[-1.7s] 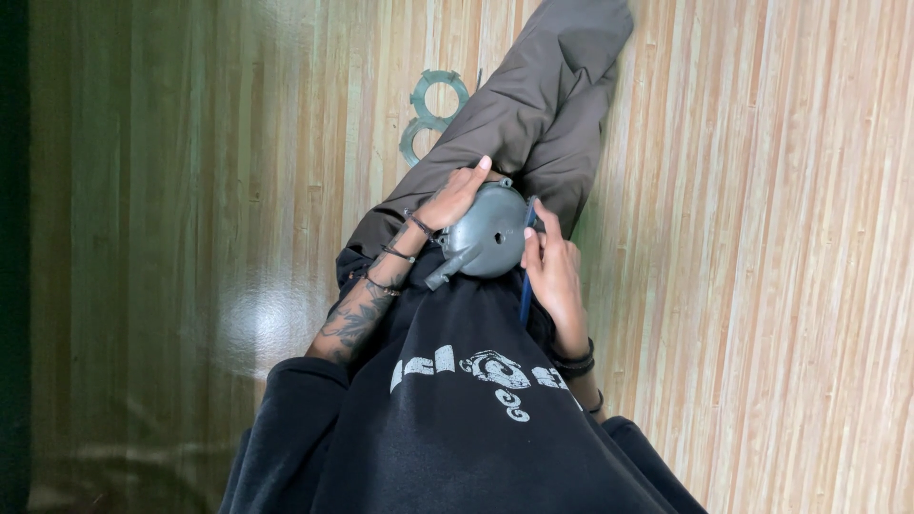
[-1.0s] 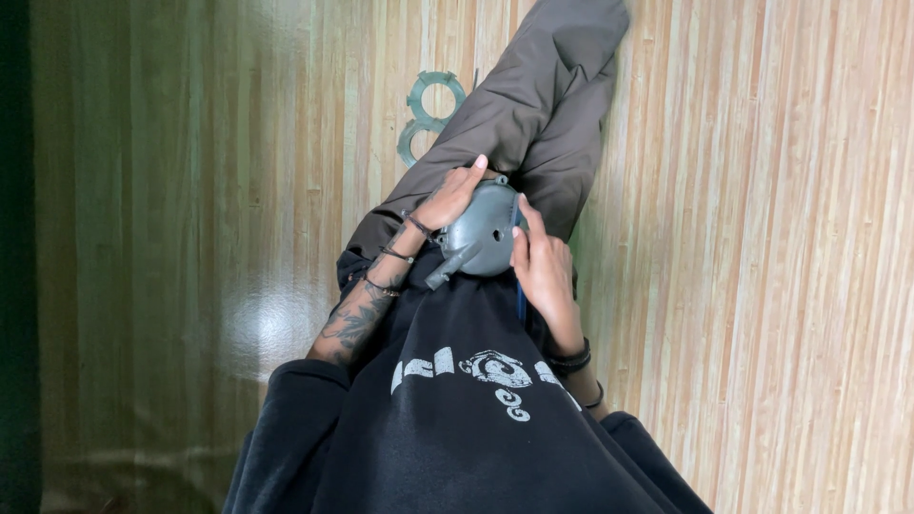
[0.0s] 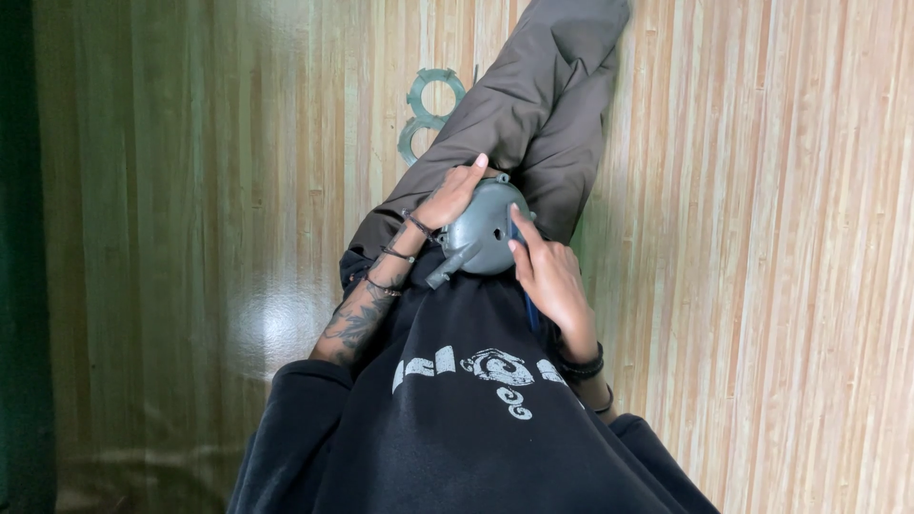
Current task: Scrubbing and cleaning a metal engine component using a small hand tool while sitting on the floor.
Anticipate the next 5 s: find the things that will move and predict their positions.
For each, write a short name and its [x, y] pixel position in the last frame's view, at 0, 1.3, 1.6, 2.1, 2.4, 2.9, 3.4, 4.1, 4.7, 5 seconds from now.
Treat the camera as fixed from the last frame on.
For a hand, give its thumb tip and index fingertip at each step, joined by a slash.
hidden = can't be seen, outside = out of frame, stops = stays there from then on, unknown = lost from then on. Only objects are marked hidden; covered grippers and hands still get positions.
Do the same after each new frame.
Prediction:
left hand: [501, 153]/[506, 177] [488, 154]/[496, 185] [486, 156]/[493, 187] [491, 152]/[497, 193] [492, 150]/[500, 189] [487, 157]/[489, 188] [488, 156]/[491, 187] stops
right hand: [517, 243]/[515, 212] [516, 252]/[513, 221] [521, 227]/[522, 195] [515, 255]/[516, 225] [518, 251]/[514, 222] [525, 222]/[527, 191] [517, 257]/[518, 226] [516, 247]/[514, 213] [514, 235]/[513, 201] [508, 247]/[509, 214]

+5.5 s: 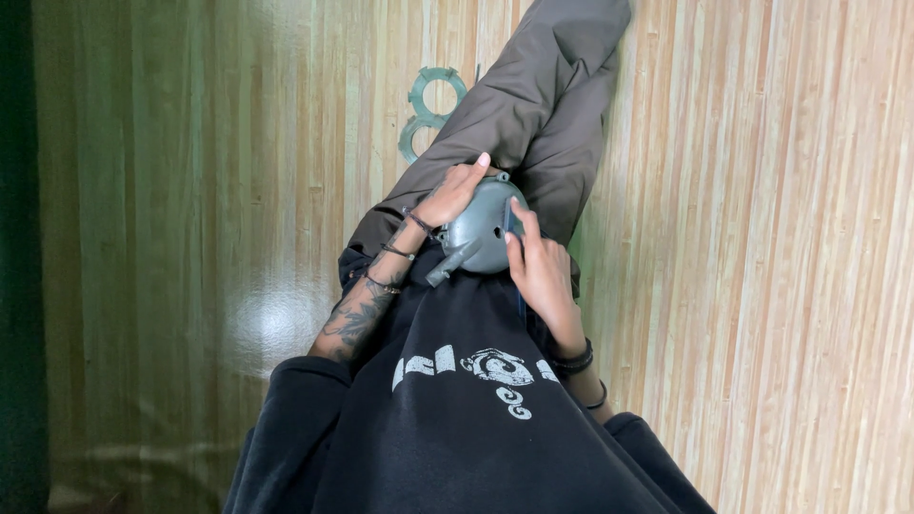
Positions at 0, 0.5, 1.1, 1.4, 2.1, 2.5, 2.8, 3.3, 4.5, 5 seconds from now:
small blue-handled brush: [513, 237] [511, 254] [512, 230] [504, 253] [503, 240] [501, 226] [499, 229] [495, 243] [498, 223] [496, 244]
right hand: [511, 236]/[512, 205] [508, 258]/[508, 224] [513, 218]/[516, 185] [501, 257]/[501, 225] [502, 242]/[502, 209] [501, 226]/[501, 193] [499, 231]/[498, 198] [494, 247]/[490, 214] [501, 221]/[499, 190] [497, 246]/[490, 214]

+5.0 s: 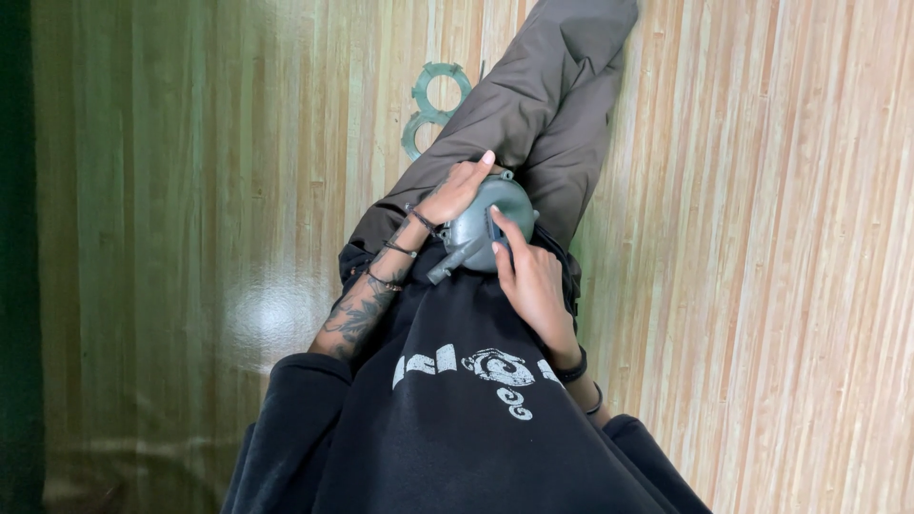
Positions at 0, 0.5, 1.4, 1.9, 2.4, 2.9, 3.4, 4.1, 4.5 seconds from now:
small blue-handled brush: [500, 243] [497, 247] [485, 269] [520, 249] [519, 251] [530, 228] [523, 248] [512, 226] [510, 246]
right hand: [501, 244]/[494, 212] [495, 245]/[477, 218] [477, 267]/[459, 252] [519, 246]/[502, 219] [517, 248]/[500, 220] [530, 224]/[524, 192] [514, 247]/[516, 216] [506, 224]/[504, 196] [504, 243]/[501, 215]

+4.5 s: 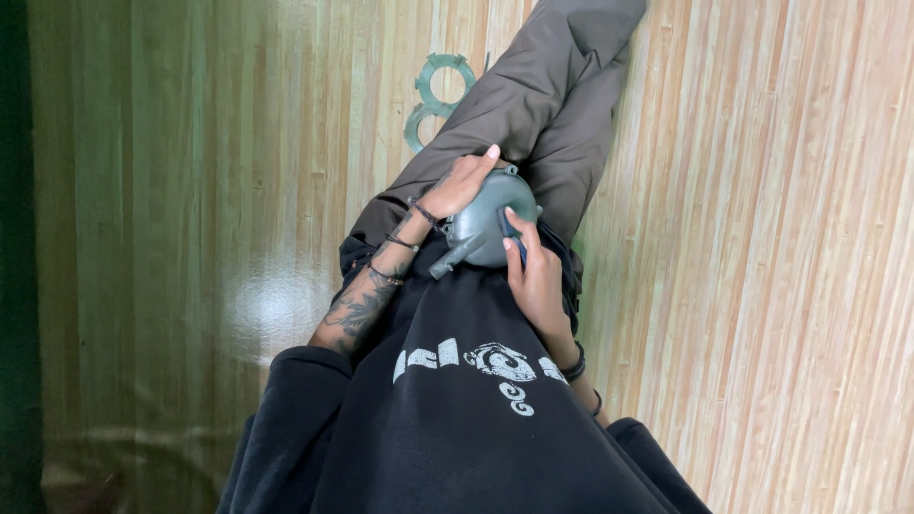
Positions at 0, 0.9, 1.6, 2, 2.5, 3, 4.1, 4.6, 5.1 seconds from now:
small blue-handled brush: [516, 241] [528, 244] [513, 244] [501, 252] [526, 237] [548, 232] [527, 252] [534, 244] [529, 254]
right hand: [510, 238]/[507, 210] [524, 239]/[518, 213] [504, 242]/[502, 213] [490, 249]/[483, 221] [522, 232]/[518, 209] [541, 226]/[541, 217] [512, 243]/[520, 240] [525, 232]/[534, 203] [523, 250]/[517, 223]

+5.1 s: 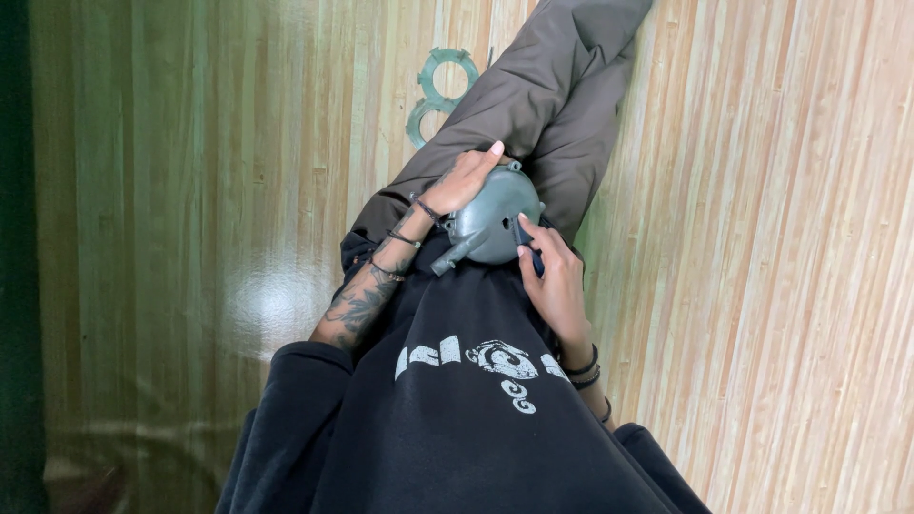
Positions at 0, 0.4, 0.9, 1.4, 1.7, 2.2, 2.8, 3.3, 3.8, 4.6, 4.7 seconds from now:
small blue-handled brush: [531, 251] [533, 239] [529, 233] [525, 243] [526, 226] [508, 252] [517, 237] [523, 249] [515, 264] [517, 238] [512, 249]
right hand: [525, 248]/[520, 220] [524, 234]/[526, 205] [526, 229]/[527, 201] [522, 238]/[520, 213] [525, 220]/[525, 193] [505, 246]/[502, 218] [515, 232]/[514, 203] [517, 246]/[514, 218] [508, 260]/[504, 232] [512, 235]/[511, 206] [506, 246]/[504, 217]

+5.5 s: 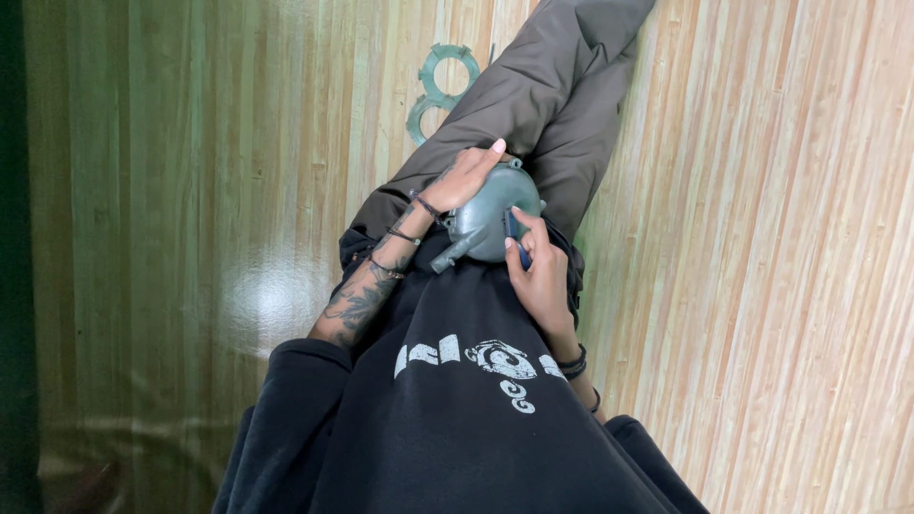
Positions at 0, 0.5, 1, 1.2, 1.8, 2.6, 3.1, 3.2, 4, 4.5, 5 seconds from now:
small blue-handled brush: [520, 247] [508, 251] [512, 244] [505, 257] [532, 227] [502, 256] [533, 228] [542, 228] [538, 243] stops
right hand: [516, 241]/[513, 212] [501, 246]/[498, 217] [508, 240]/[505, 211] [498, 251]/[493, 224] [528, 219]/[525, 191] [496, 248]/[489, 225] [528, 223]/[527, 195] [536, 220]/[536, 191] [533, 238]/[532, 212] stops

